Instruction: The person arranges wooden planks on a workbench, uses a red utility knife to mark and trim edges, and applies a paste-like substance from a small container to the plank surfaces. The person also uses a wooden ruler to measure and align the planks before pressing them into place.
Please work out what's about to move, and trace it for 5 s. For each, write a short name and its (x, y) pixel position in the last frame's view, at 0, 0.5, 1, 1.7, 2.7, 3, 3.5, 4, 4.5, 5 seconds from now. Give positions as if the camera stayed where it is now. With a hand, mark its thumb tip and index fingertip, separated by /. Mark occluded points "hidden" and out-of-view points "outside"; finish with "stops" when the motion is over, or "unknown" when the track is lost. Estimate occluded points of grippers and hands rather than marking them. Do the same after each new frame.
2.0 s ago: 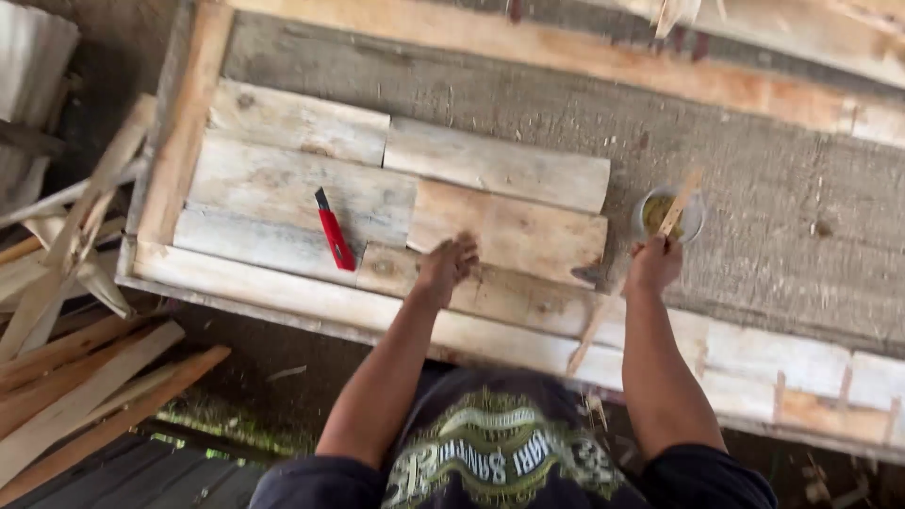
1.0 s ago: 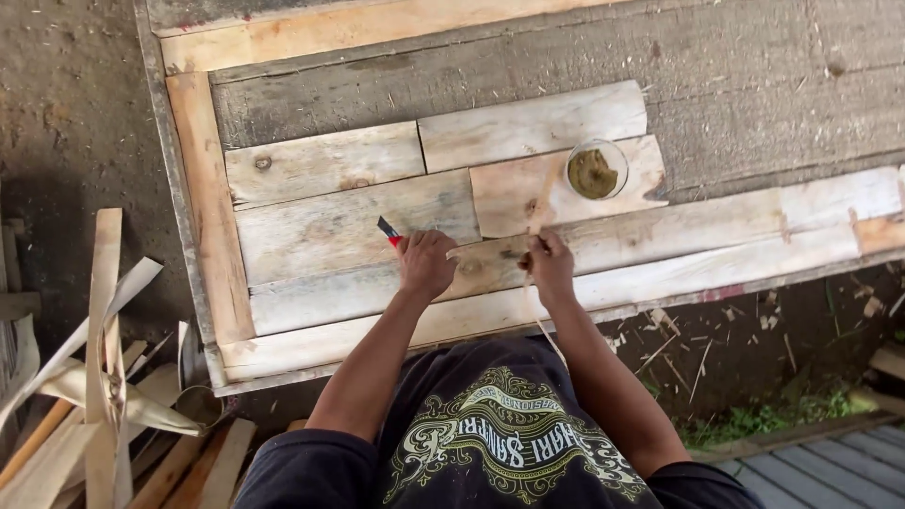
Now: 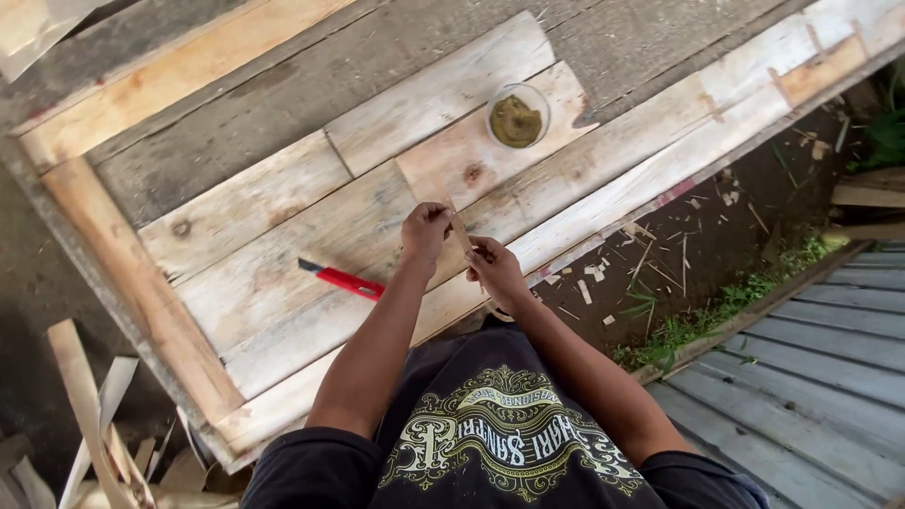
long tan perforated strip: (462, 236) (528, 168) (537, 148) (549, 143) (565, 149) (562, 175) (471, 263) (434, 282) (424, 281) (420, 283)
left hand: (449, 212)/(446, 211) (521, 144)/(519, 142) (526, 138)/(534, 115) (555, 162)/(541, 120) (542, 167)/(545, 122) (526, 178)/(525, 127) (405, 208)/(407, 204) (400, 231)/(399, 236) (398, 237)/(390, 221) (398, 239)/(399, 228)
right hand: (468, 251)/(468, 242) (535, 196)/(532, 205) (541, 155)/(537, 168) (553, 142)/(547, 156) (573, 167)/(571, 179) (578, 198)/(578, 212) (479, 275)/(478, 285) (447, 298)/(455, 315) (445, 307)/(441, 318) (438, 314)/(440, 327)

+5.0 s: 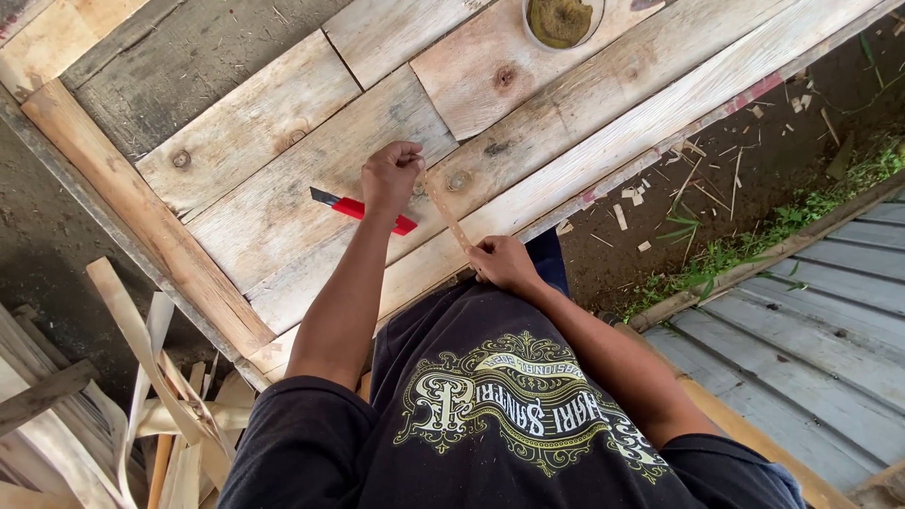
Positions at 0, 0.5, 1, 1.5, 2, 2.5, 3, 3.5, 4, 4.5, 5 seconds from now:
long tan perforated strip: (447, 213) (445, 209) (447, 215) (447, 216) (444, 213) (458, 238) stops
left hand: (420, 163)/(421, 150) (420, 165)/(418, 150) (421, 167)/(418, 149) (422, 166)/(417, 148) (413, 157)/(389, 132) (453, 219)/(441, 180) (460, 222)/(442, 179) (468, 238)/(443, 180) (461, 218)/(442, 173) (460, 212)/(444, 174) (447, 209)/(443, 174)

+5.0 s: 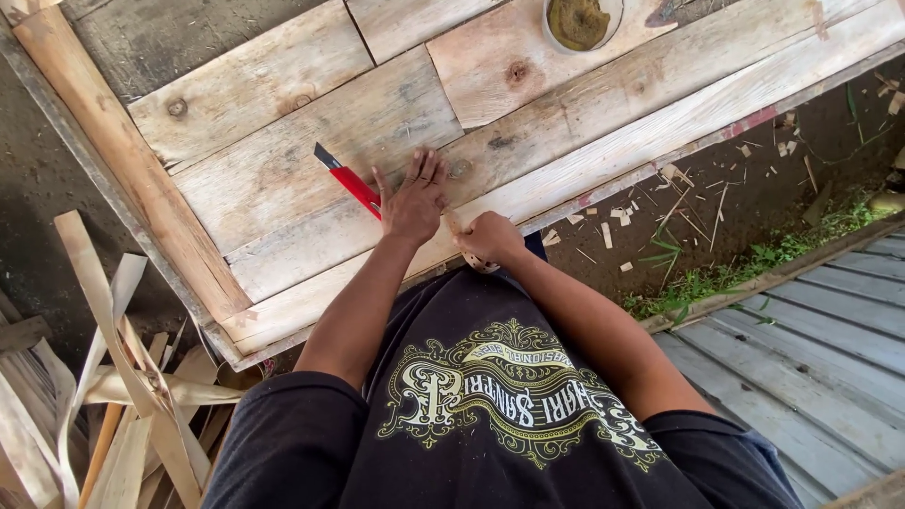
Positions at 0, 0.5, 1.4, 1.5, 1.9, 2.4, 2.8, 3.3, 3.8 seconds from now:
red utility knife: (355, 185) (355, 185) (355, 185) (355, 185) (380, 158) (482, 219) (483, 222) (489, 222) (523, 163)
long tan perforated strip: (454, 225) (456, 229) (481, 260) (474, 265) (458, 252) (471, 251) stops
left hand: (445, 198)/(445, 164) (459, 215)/(447, 162) (467, 248)/(465, 228) (463, 251)/(464, 243) (447, 249)/(449, 247) (460, 239)/(462, 240) stops
right hand: (460, 238)/(476, 251) (458, 240)/(473, 253) (399, 203)/(406, 182) (365, 215)/(377, 184) (398, 182)/(399, 171) (502, 223)/(488, 212) (502, 228)/(493, 218) (512, 227)/(500, 217) (534, 183)/(527, 156)

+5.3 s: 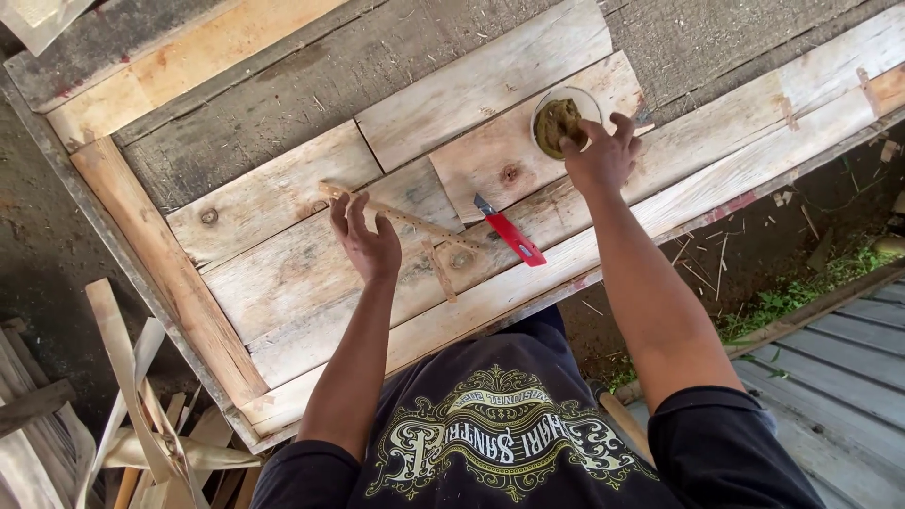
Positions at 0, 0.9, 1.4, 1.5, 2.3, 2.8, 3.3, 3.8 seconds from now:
small clear container of paste: (566, 124) (565, 146) (599, 131) (631, 110) outside outside (583, 61) (526, 165)
small brown lump: hidden hidden hidden outside outside outside outside (607, 132)
left hand: (379, 218)/(368, 198) (553, 169)/(549, 141) (571, 150)/(576, 118) (601, 129)/(605, 94) outside outside (552, 88)/(554, 51) (505, 186)/(504, 162)
right hand: (563, 141)/(581, 127) (579, 142)/(587, 139) (670, 68)/(671, 60) (700, 47)/(702, 40) outside outside outside (589, 136)/(583, 131)

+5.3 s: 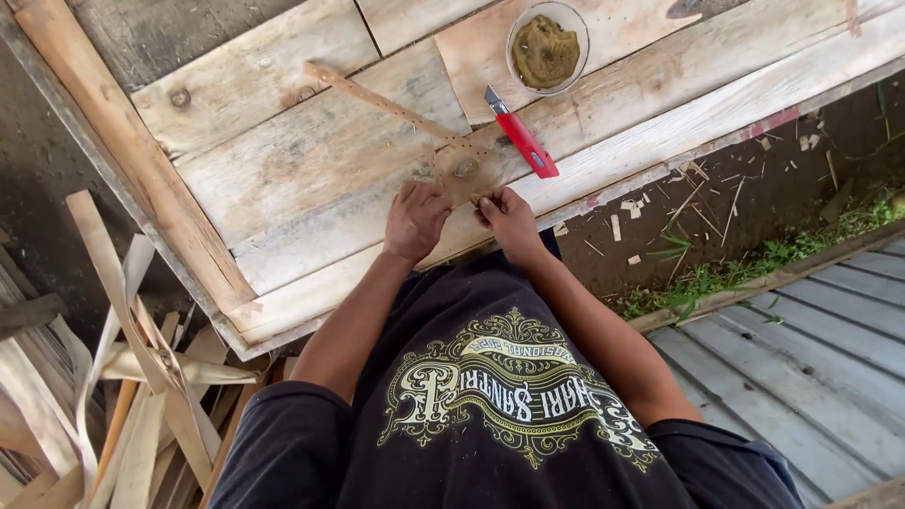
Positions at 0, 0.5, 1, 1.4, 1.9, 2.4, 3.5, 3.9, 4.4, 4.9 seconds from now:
small brown lump: (481, 206) (460, 222) (451, 218) (447, 214) hidden hidden hidden hidden hidden hidden
left hand: (449, 209)/(448, 207) (444, 205)/(446, 204) (438, 211)/(451, 208) (431, 215)/(455, 206) (438, 219)/(448, 208) (437, 227)/(438, 217) (443, 241)/(440, 217) stops
right hand: (482, 198)/(481, 197) (459, 217)/(461, 218) (455, 215)/(455, 222) (456, 210)/(453, 214) (516, 127)/(517, 136) (481, 190)/(477, 180) (441, 191)/(473, 203) (442, 208)/(470, 194) (460, 232)/(472, 201) (454, 213)/(468, 197)

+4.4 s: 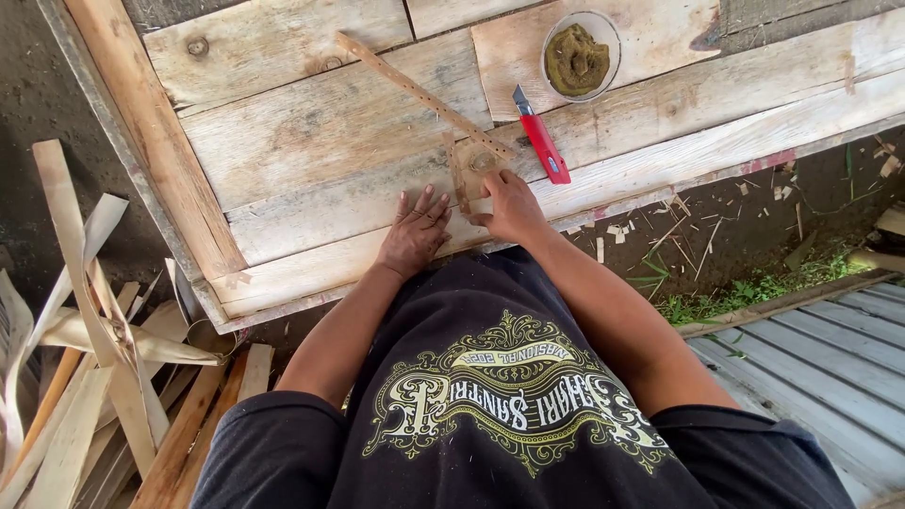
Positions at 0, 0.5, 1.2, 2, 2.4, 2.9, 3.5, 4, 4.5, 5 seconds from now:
red utility knife: (542, 139) (542, 139) (542, 139) (542, 134) (553, 134) (676, 27) outside (819, 18) (791, 55) (791, 55)
small clear container of paste: (580, 58) (580, 58) (580, 58) (580, 58) (580, 58) (596, 54) outside outside stops
left hand: (453, 235)/(454, 209) (453, 234)/(453, 207) (452, 236)/(454, 208) (455, 212)/(456, 204) (492, 179)/(493, 165) (602, 80)/(562, 48) (766, 2)/outside (705, 31)/(687, 10) (515, 66)/(503, 38) (424, 41)/(410, 9)
right hand: (468, 225)/(485, 195) (464, 206)/(482, 192) (476, 219)/(474, 214) (516, 190)/(526, 169) (553, 163)/(560, 148) (627, 63)/(636, 65) (781, 2)/(793, 6) (787, 35)/(816, 30) (686, 63)/(739, 1) (524, 13)/outside

